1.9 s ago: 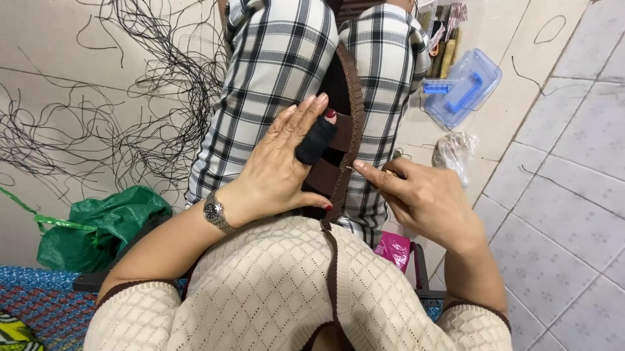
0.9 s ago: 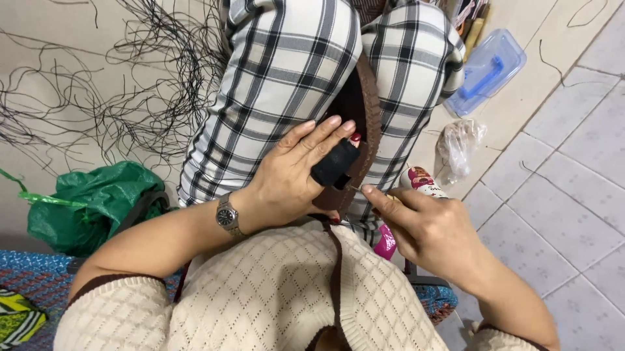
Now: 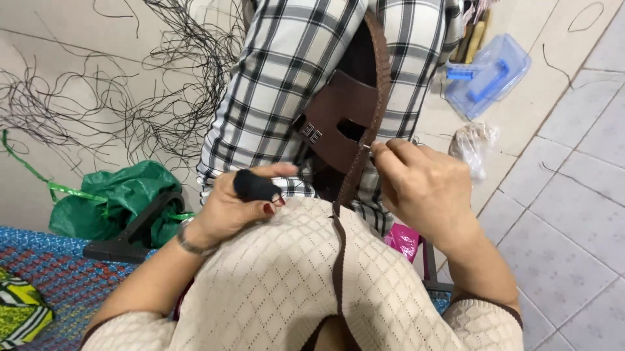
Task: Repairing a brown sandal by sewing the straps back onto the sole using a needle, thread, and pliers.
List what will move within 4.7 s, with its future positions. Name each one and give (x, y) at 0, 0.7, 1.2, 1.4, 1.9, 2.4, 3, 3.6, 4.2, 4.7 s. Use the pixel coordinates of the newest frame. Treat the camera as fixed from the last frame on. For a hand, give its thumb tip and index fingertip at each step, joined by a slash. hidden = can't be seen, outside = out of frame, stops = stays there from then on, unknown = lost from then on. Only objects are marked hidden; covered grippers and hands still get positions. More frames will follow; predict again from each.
wooden-handled sewing awl: (393, 158) (406, 175) (440, 175) (449, 174) outside (420, 178) (412, 158) (361, 156) (590, 253) (508, 170)
black sewing thread: hidden (322, 171) (383, 154) (394, 158) (402, 159) (382, 164) (369, 153) (289, 153) (442, 171) (405, 156)
left hand: (271, 213)/(273, 199) (315, 177)/(315, 174) (286, 143)/(283, 121) (289, 151)/(285, 131) (135, 125)/(127, 131) (285, 193)/(289, 192) (280, 213)/(253, 229) (252, 166)/(249, 153) (310, 157)/(312, 134) (120, 52)/(113, 25)
right hand: (385, 149)/(381, 145) (417, 187)/(386, 153) (406, 187)/(408, 186) (433, 183)/(426, 170) (598, 140)/(613, 150) (394, 168)/(391, 166) (382, 146)/(382, 148) (362, 164)/(352, 155) outside (490, 162)/(503, 149)

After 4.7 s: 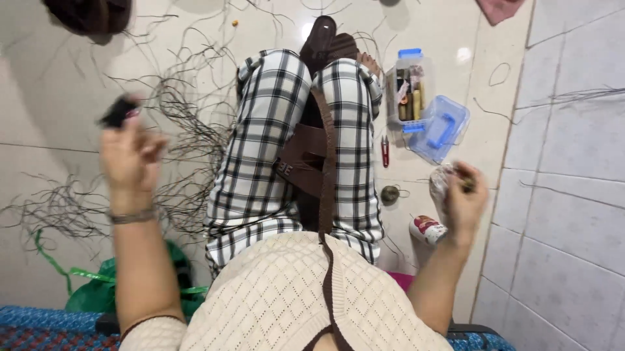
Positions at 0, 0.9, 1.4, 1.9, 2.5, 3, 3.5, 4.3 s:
brown sandal with buckle: (312, 156) (324, 137) (317, 154) (318, 152) (326, 153) (315, 146) stops
wooden-handled sewing awl: (466, 181) (323, 146) (398, 162) (396, 200) (392, 187) (362, 183) (357, 187) (351, 183)
left hand: (149, 129)/(146, 112) (310, 176)/(313, 168) (303, 187)/(312, 166) (298, 175)/(305, 166) (311, 183)/(312, 170) (305, 178)/(308, 181) (309, 178)/(311, 179) (304, 175)/(308, 171)
right hand: (450, 177)/(455, 165) (327, 142)/(329, 98) (378, 162)/(387, 144) (392, 208)/(394, 199) (392, 186)/(380, 165) (359, 190)/(338, 177) (359, 189)/(334, 171) (348, 189)/(332, 177)

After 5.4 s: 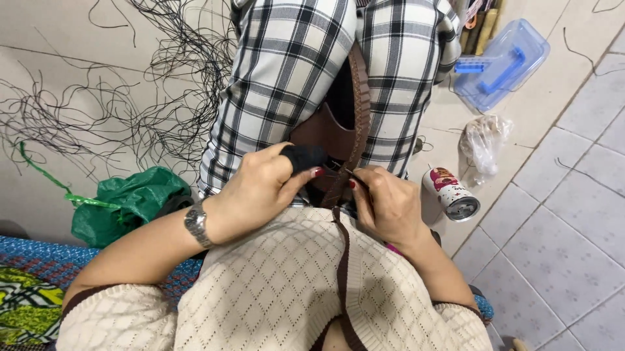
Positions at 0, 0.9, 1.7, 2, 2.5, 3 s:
brown sandal with buckle: (340, 127) (344, 127) (333, 143) stops
wooden-handled sewing awl: (367, 183) (386, 192) (425, 200) (376, 236) (342, 222) (614, 271)
black sewing thread: (332, 166) hidden (377, 191) (348, 228) (312, 224) (392, 192)
left hand: (319, 174)/(314, 174) (313, 171)/(313, 174) (308, 168)/(309, 153) (295, 157)/(295, 145) (299, 250)/(320, 201) (41, 74)/(48, 92)
right hand: (354, 180)/(355, 171) (385, 206)/(369, 175) (401, 201)/(402, 204) (348, 245)/(331, 231) (328, 217)/(324, 208) outside

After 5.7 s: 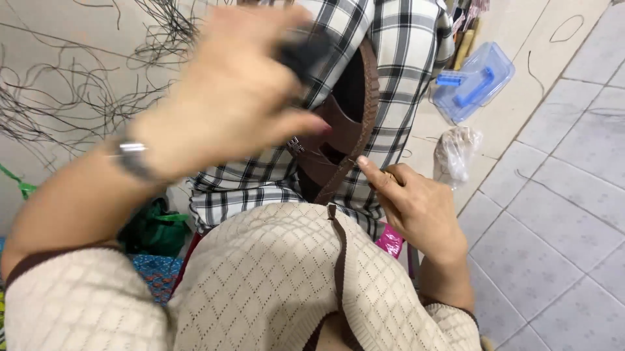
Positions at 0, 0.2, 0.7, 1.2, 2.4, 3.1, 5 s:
brown sandal with buckle: (344, 123) (355, 124) (348, 135) (350, 129) (344, 123) stops
wooden-handled sewing awl: (390, 175) (390, 177) (384, 171) (385, 181) (374, 173) (370, 173) (574, 219)
black sewing thread: (327, 159) (324, 164) (322, 158) (324, 162) (336, 161) (341, 156) (411, 176)
left hand: (309, 113)/(262, 103) (352, 144)/(334, 101) (359, 130)/(346, 104) (354, 135)/(338, 118) (316, 171)/(316, 168) (331, 163)/(317, 167) (128, 35)/(80, 5)
right hand: (380, 184)/(361, 157) (382, 184)/(360, 156) (386, 187)/(363, 151) (374, 191)/(363, 166) (361, 168)/(362, 160) (367, 169)/(358, 161) (571, 212)/(595, 211)

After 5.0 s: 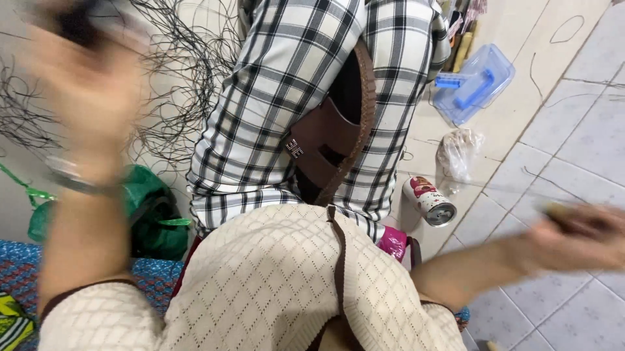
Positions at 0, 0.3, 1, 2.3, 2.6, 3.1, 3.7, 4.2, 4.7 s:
wooden-handled sewing awl: (571, 218) (582, 240) (381, 183) (392, 169) (392, 172) (384, 176) (381, 174) (375, 176) (369, 166)
black sewing thread: (410, 175) (402, 183) (344, 164) (318, 152) (325, 157) (326, 153) (323, 154) hidden hidden
left hand: (130, 35)/(83, 4) (68, 44)/(63, 40) (343, 100)/(358, 110) (60, 43)/(20, 31) (339, 133)/(307, 107) (361, 125)/(345, 112) (356, 129)/(343, 113) (339, 161)/(322, 162) (325, 199)/(341, 184)
right hand: (569, 211)/(592, 210) (617, 234)/(623, 238) (354, 165)/(354, 179) (378, 173)/(362, 150) (385, 178)/(359, 149) (385, 183)/(366, 144) (373, 172)/(361, 154) (367, 173)/(364, 158) (361, 162)/(359, 152)

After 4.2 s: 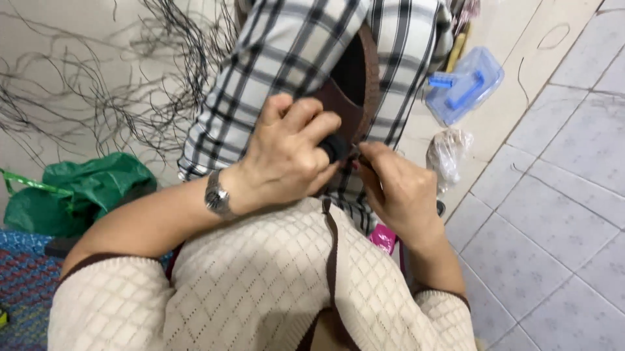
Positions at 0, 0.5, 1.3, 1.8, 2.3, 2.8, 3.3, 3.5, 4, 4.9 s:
wooden-handled sewing awl: (375, 168) (369, 158) (375, 160) (413, 199) (394, 174) (377, 188) (488, 179) (527, 175) (376, 173) (398, 160)
black sewing thread: hidden hidden (338, 148) (373, 168) (358, 167) (339, 170) (414, 169) (394, 156) (342, 153) (322, 143)
left hand: (340, 152)/(322, 152) (324, 189)/(342, 174) (321, 149)/(320, 142) (323, 163)/(341, 149) (341, 155)/(335, 149) (326, 162)/(323, 161) (106, 7)/outside (277, 134)/(285, 118) (346, 97)/(345, 123) (94, 58)/(46, 44)
right hand: (366, 165)/(364, 150) (361, 153)/(360, 144) (370, 156)/(361, 148) (395, 202)/(392, 164) (365, 172)/(370, 174) (358, 179)/(353, 169) unknown

